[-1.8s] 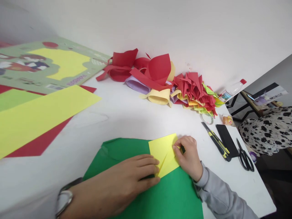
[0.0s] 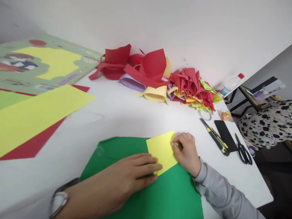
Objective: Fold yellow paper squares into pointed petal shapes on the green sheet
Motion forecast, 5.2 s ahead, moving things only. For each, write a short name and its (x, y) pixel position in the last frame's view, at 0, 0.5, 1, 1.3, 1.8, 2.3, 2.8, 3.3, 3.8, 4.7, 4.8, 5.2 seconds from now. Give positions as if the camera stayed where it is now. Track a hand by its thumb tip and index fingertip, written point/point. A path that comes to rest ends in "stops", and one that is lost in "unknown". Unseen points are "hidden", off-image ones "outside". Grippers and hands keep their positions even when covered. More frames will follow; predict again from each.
small yellow paper square: (162, 152) (162, 152) (162, 152) (162, 152) (163, 152) (163, 152) (163, 153) (163, 154) (163, 153) (168, 153) stops
left hand: (139, 180)/(160, 183) (133, 183)/(163, 181) (134, 182)/(162, 182) (135, 182)/(161, 182) (133, 184)/(163, 183) (131, 185)/(163, 182) (139, 185)/(160, 184) (145, 196)/(159, 191) (146, 190)/(163, 183) (149, 180)/(156, 177) (150, 179)/(154, 176) (143, 191)/(153, 178)
right hand: (173, 143)/(173, 145) (174, 143)/(173, 146) (173, 143)/(173, 145) (174, 143)/(174, 145) (171, 141)/(177, 146) (174, 140)/(177, 144) (172, 140)/(177, 144) (169, 143)/(177, 145) (170, 143)/(177, 146) (176, 154)/(183, 155) (175, 157)/(182, 156) (173, 165)/(175, 157)

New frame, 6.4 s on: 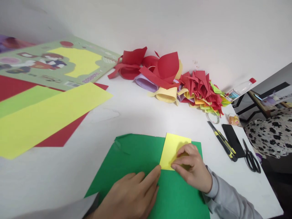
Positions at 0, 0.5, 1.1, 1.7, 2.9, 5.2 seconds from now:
left hand: (148, 189)/(153, 190) (154, 178)/(164, 179) (151, 175)/(164, 175) (151, 176)/(165, 176) (146, 174)/(165, 180) (166, 169)/(173, 176)
right hand: (172, 165)/(172, 167) (169, 175)/(172, 167) (171, 166)/(175, 166) (161, 166)/(172, 161) (160, 166)/(172, 160) (185, 150)/(183, 140)

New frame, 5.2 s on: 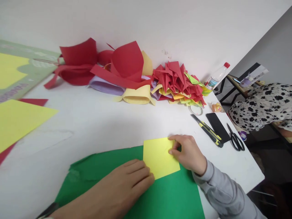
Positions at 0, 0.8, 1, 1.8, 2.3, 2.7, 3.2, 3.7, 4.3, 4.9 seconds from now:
left hand: (146, 182)/(157, 186) (142, 172)/(167, 165) (140, 174)/(165, 165) (140, 175)/(166, 166) (151, 176)/(173, 163) (150, 177)/(172, 164) (142, 180)/(164, 174) (138, 191)/(154, 184) (164, 176)/(167, 169) (163, 179)/(169, 172)
right hand: (171, 151)/(167, 141) (169, 151)/(168, 141) (168, 151)/(169, 142) (170, 155)/(173, 142) (169, 155)/(172, 143) (169, 155)/(172, 143) (169, 156)/(172, 143) (169, 157)/(173, 143) (168, 157)/(172, 143) (170, 157)/(164, 150)

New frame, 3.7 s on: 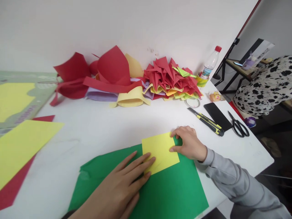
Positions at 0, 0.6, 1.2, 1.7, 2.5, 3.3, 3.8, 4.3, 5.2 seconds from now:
small yellow paper square: (160, 153) (160, 152) (161, 152) (155, 147) (154, 147) (156, 145) (156, 146) (156, 145) (158, 158)
left hand: (139, 184)/(155, 177) (164, 168)/(168, 162) (163, 171)/(169, 164) (148, 167)/(154, 166) (140, 168)/(149, 167) (144, 172)/(152, 166) (143, 168)/(152, 163) (143, 173)/(152, 165) (145, 182)/(157, 173)
right hand: (169, 151)/(171, 138) (168, 151)/(170, 138) (169, 151)/(162, 146) (164, 167)/(160, 158) (165, 155)/(165, 157) (160, 174)/(152, 163) (162, 160)/(158, 156) (161, 172)/(157, 155) (163, 170)/(160, 170)

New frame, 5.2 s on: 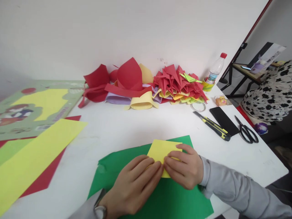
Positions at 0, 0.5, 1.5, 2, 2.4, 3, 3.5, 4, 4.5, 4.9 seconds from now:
small yellow paper square: (165, 158) (164, 158) (165, 158) (160, 155) (164, 151) (164, 149) (162, 146) (164, 158) (166, 157) (166, 157)
left hand: (153, 178)/(163, 172) (145, 179)/(157, 176) (143, 183)/(156, 176) (138, 177)/(150, 174) (137, 172)/(145, 177) (139, 175)/(144, 182) (138, 152)/(141, 155) (135, 149)/(147, 144) (157, 162)/(160, 155) (156, 161)/(160, 156)
right hand: (169, 169)/(166, 170) (171, 166)/(170, 169) (172, 166)/(170, 169) (178, 153)/(177, 156) (181, 147)/(183, 156) (181, 143)/(181, 149) (180, 149)/(179, 153) (167, 176)/(172, 177) (177, 143)/(180, 145) (175, 146)/(180, 141)

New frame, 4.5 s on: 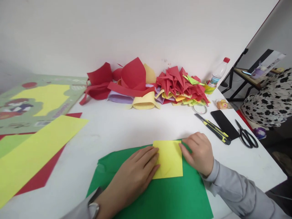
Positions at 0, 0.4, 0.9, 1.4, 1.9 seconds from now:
right hand: (179, 145)/(182, 147) (176, 147)/(181, 143) (176, 151)/(177, 148) (175, 155)/(166, 148) (174, 161)/(165, 156)

